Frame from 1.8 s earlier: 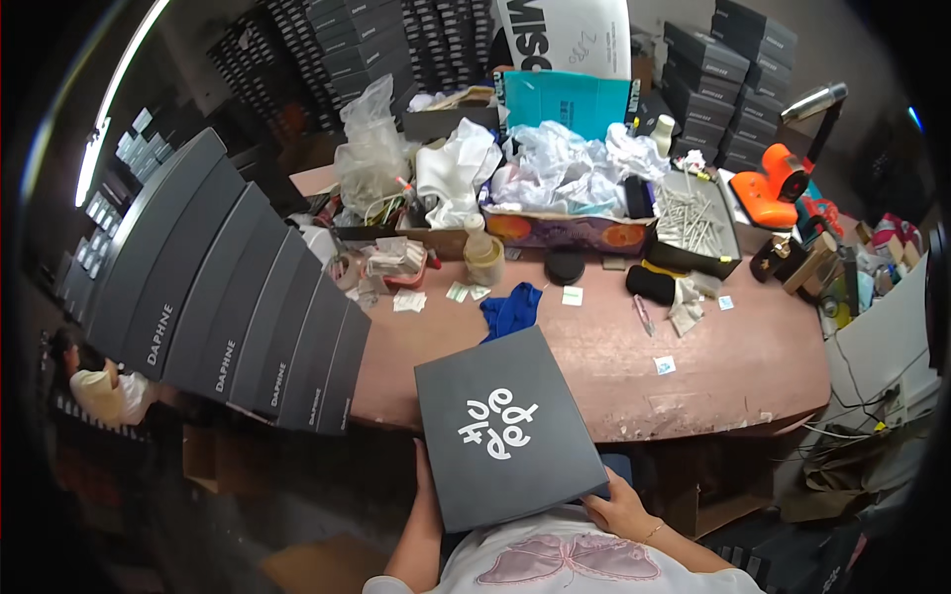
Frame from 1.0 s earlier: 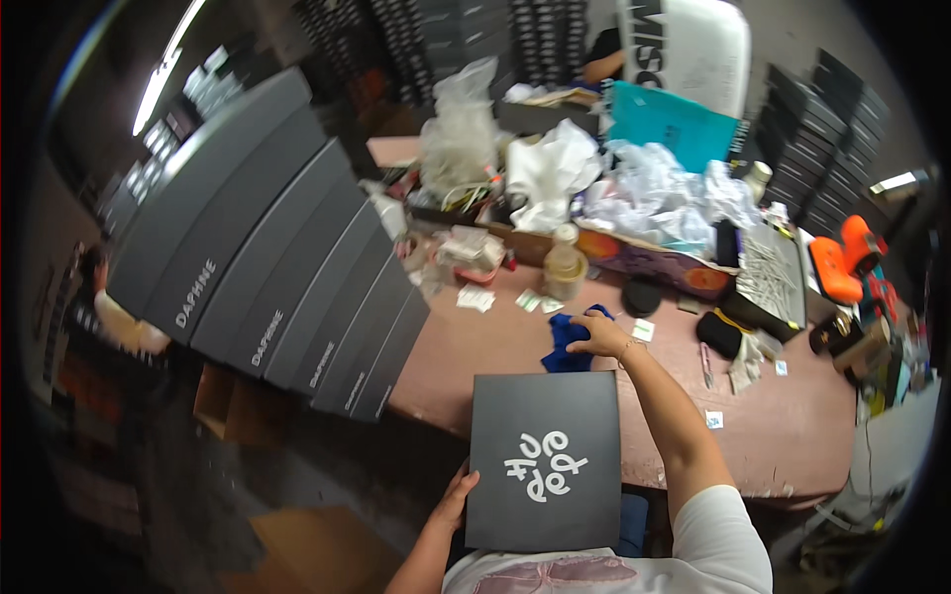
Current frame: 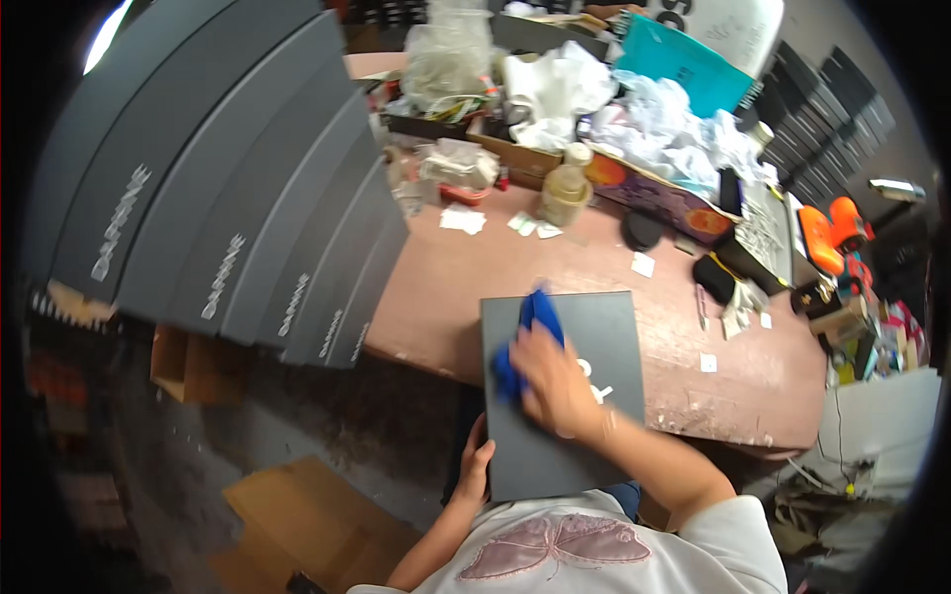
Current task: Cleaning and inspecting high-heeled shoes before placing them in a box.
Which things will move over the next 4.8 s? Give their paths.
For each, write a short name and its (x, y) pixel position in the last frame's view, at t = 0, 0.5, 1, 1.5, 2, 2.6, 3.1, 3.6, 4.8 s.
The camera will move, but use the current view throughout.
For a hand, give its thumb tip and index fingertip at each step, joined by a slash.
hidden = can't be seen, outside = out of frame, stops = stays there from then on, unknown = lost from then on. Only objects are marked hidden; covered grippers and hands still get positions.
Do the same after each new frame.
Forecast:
dark gray shoebox lid with white logo: (563, 394) (550, 395) (546, 395) (553, 373) (553, 375) (555, 379) (595, 395) (579, 379) (572, 373)
shoebox base: hidden hidden hidden (552, 388) hidden hidden (605, 419) hidden (567, 379)
blue cloth: (528, 342) (558, 302) (593, 297) (676, 463) (595, 450) (497, 434) (662, 402) (513, 336) (612, 230)
left hand: (494, 443)/(492, 414) (486, 444)/(495, 419) (475, 435)/(497, 418) (475, 410)/(496, 398) (483, 416)/(506, 406) (445, 411)/(478, 395) (587, 478)/(580, 430) (492, 423)/(460, 390) (494, 402)/(503, 397)
right hand: (531, 394)/(516, 355) (559, 332)/(566, 293) (601, 308)/(614, 274) (681, 473)/(672, 440) (600, 466)/(610, 426) (511, 471)/(497, 435) (676, 420)/(682, 397) (521, 373)/(510, 341) (637, 421)/(630, 415)

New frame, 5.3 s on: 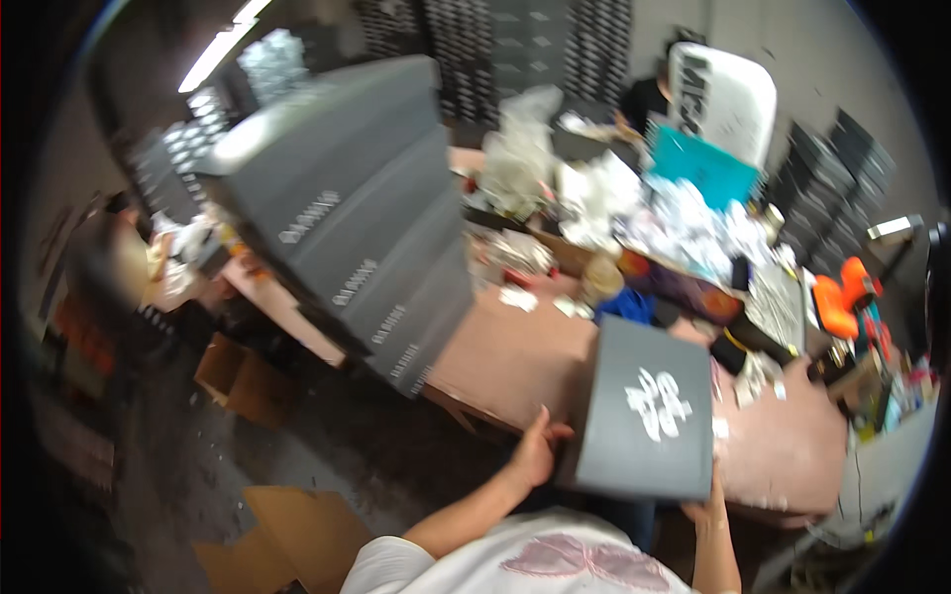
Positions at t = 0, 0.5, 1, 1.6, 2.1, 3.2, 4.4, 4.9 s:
dark gray shoebox lid with white logo: (649, 408) (610, 353) (524, 356) (514, 354) stops
shoebox base: (624, 416) (658, 404) (658, 404) (658, 404) (658, 404) (658, 404) (639, 412) (674, 425)
white ribbed foam sheet: hidden (664, 409) (630, 406) (577, 395) (573, 395) (581, 394) (606, 405) (634, 414)
champagne satin high-heeled shoe: hidden hidden hidden (614, 390) (612, 399) (722, 401) (730, 413) (730, 413)
champagne satin high-heeled shoe: hidden hidden hidden hidden hidden hidden (649, 410) (690, 423)
white shoe dust bag: hidden hidden hidden (617, 381) (612, 399) (722, 401) (730, 412) (730, 412)
white shoe dust bag: hidden hidden hidden hidden hidden hidden (646, 399) (693, 415)
small white packet: hidden hidden hidden (618, 426) (568, 412) hidden hidden hidden
left hand: (544, 407)/(567, 429) (536, 425)/(522, 354) (471, 392)/(465, 363) (579, 419)/(569, 386) (581, 413)/(587, 395) (644, 451)/(655, 436) (587, 405)/(573, 392) (627, 401)/(624, 393)
right hand: (718, 456)/(689, 448) (608, 418)/(606, 417) (664, 455)/(668, 432) (629, 438)/(629, 413) (620, 455)/(629, 436) (728, 440)/(738, 414) (651, 523)/(637, 518) (748, 468)/(733, 439)

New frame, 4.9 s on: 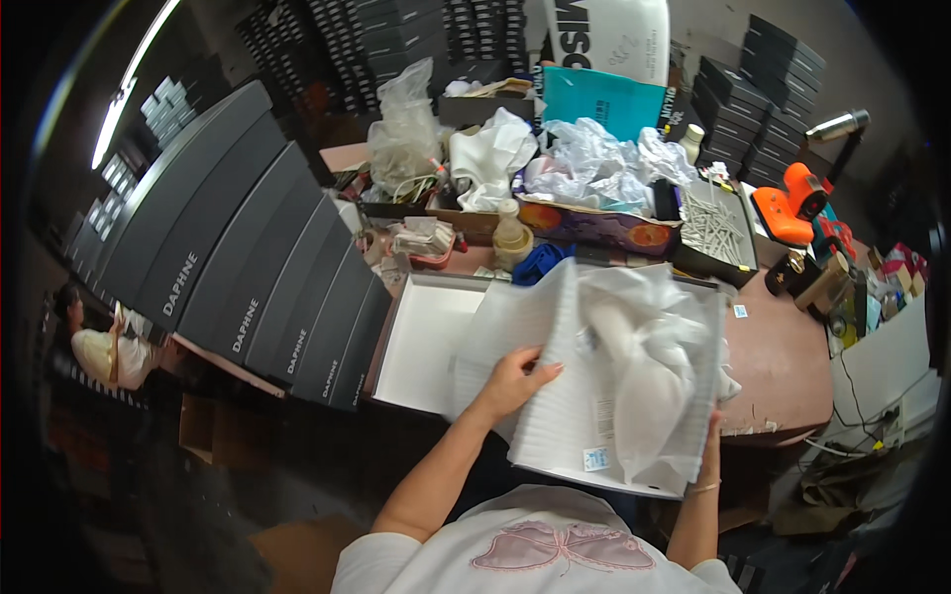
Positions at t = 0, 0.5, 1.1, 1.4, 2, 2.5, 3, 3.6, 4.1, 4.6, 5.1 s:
shoebox base: (617, 383) (567, 365) (577, 362) stops
white ribbed foam sheet: (572, 379) (536, 369) (636, 356) stops
champagne satin high-heeled shoe: (687, 350) (687, 350) (687, 350) (687, 350) (687, 350) (687, 350) (687, 350) (683, 346) (724, 312) (560, 336) (502, 337)
champagne satin high-heeled shoe: (642, 371) (573, 359) (557, 320) (529, 340) (683, 315) (600, 372) (639, 371) (596, 344) (615, 331) stops
white shoe dust bag: (724, 374) (724, 374) (724, 374) (724, 374) (724, 374) (724, 374) (724, 374) (682, 341) (720, 311) (557, 341) (493, 336)
white shoe dust bag: (642, 364) (569, 355) (553, 327) (524, 365) (545, 330) (595, 309) stops
white shoe support stick: hidden hidden hidden hidden (711, 334) (604, 398) (644, 373) (672, 353) (724, 318) (702, 334) (669, 356)
left hand: (558, 368)/(558, 357) (501, 363)/(492, 349) (551, 392)/(576, 381) (494, 408)/(517, 380) (428, 341)/(425, 325) (545, 362)/(585, 343) (612, 409)/(601, 377) (566, 353)/(560, 350) (595, 421)/(560, 348) (521, 394)/(514, 372) (463, 364)/(484, 349)
right hand: (718, 410)/(696, 378) (636, 359)/(645, 345) (585, 361)/(591, 341) (599, 435)/(599, 414) (746, 352)/(731, 340) (614, 438)/(619, 398) (600, 427)/(587, 421) (671, 382)/(689, 342) (722, 342)/(729, 329) (607, 346)/(622, 309) (617, 388)/(623, 343)

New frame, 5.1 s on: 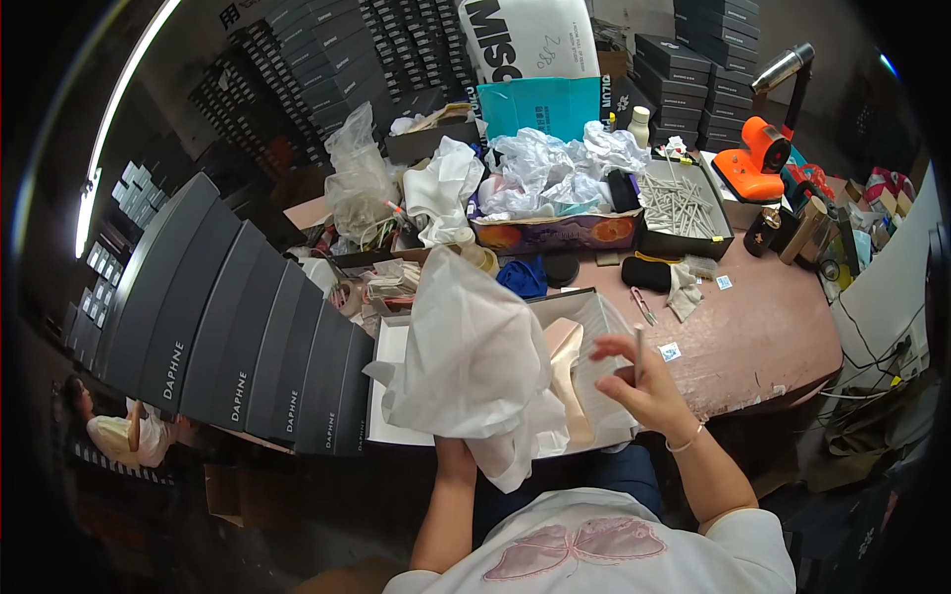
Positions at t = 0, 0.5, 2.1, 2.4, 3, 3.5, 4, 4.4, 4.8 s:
champagne satin high-heeled shoe: (478, 364) (509, 383) (513, 400) (551, 396) (473, 374) (525, 409) (497, 413) (527, 424) (480, 424)
white shoe dust bag: (473, 364) (492, 397) (412, 337) stops
white shoe support stick: (639, 353) hidden hidden (573, 438) (612, 420) hidden hidden hidden hidden
white shoe support stick: hidden hidden (534, 418) (550, 416) (584, 409) hidden hidden hidden hidden
white crumpled paper wad: hidden hidden hidden hidden hidden (516, 389) (569, 397) (585, 381) hidden
left hand: (446, 396)/(466, 378) (510, 403)/(476, 360) (467, 395)/(513, 367) (538, 417)/(513, 369) (460, 400)/(429, 335) (481, 386)/(538, 382) (445, 393)/(499, 381) (475, 403)/(513, 385) (423, 406)/(478, 392)
right hand: (591, 395)/(590, 350) (522, 411)/(520, 342) (595, 445)/(588, 403) (572, 437)/(561, 430) (581, 430)/(591, 440) (584, 332)/(574, 309) (577, 417)/(582, 407) (526, 411)/(526, 405) (581, 417)/(590, 412)

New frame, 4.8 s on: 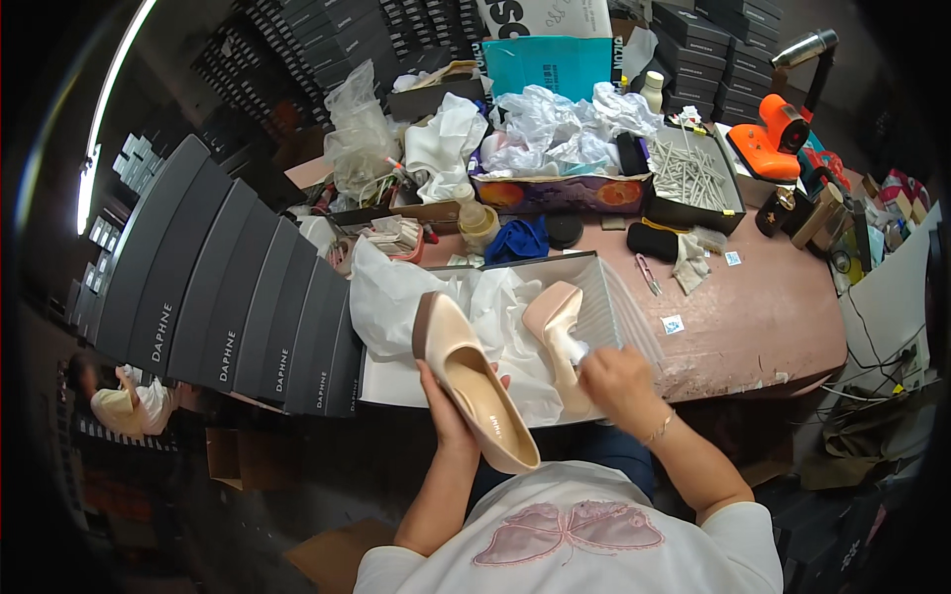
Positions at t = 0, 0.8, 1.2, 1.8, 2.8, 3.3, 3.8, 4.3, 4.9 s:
champagne satin high-heeled shoe: (473, 386) (422, 365) (440, 338) (461, 365) (551, 436) (509, 421) (540, 434) (504, 434) (519, 439)
white toe-shaped shoe insert: (568, 346) (582, 358) (582, 358) (582, 358) (582, 358) (582, 358) (582, 358) (582, 358) (534, 459)
left hand: (413, 365)/(472, 352) (447, 324)/(461, 314) (476, 299)/(479, 297) (455, 307)/(472, 306) (535, 483)/(505, 407) (467, 412)/(470, 365) (493, 381)/(509, 376) (446, 381)/(462, 369) (482, 372)/(506, 364)
right hand: (577, 385)/(586, 381) (383, 389)/(400, 362) (385, 366)/(403, 351) (435, 380)/(434, 348) (556, 444)/(520, 386) (573, 499)/(549, 451) (524, 469)/(527, 443) (575, 424)/(576, 386) (550, 482)/(538, 453)

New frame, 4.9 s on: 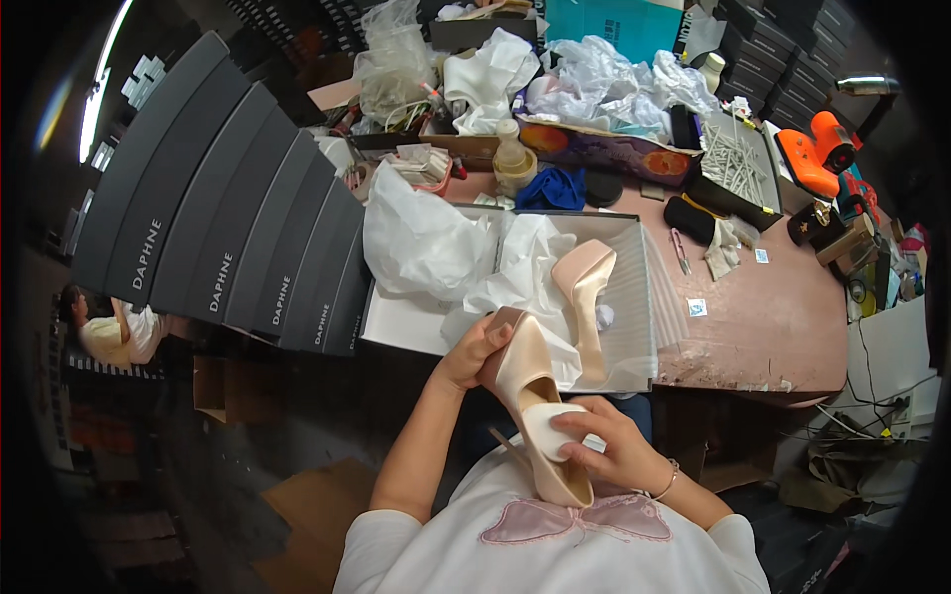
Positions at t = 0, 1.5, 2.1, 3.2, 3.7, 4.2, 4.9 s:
champagne satin high-heeled shoe: (535, 404) (535, 406) (531, 411) (527, 413) (525, 415) (528, 425) (532, 385)
white toe-shaped shoe insert: (553, 429) (545, 402) (542, 405) (536, 421) (516, 398) hidden hidden
left hand: (506, 326)/(528, 320) (522, 327)/(535, 325) (517, 331)/(528, 325) (503, 334)/(516, 329) (488, 334)/(502, 332) (491, 346)/(495, 342) (401, 358)/(458, 319)
right hand: (565, 456)/(557, 423) (551, 428)/(542, 391) (551, 430)/(542, 403) (559, 461)/(541, 440) (574, 432)/(566, 417) (578, 488)/(577, 475) (595, 466)/(604, 464)

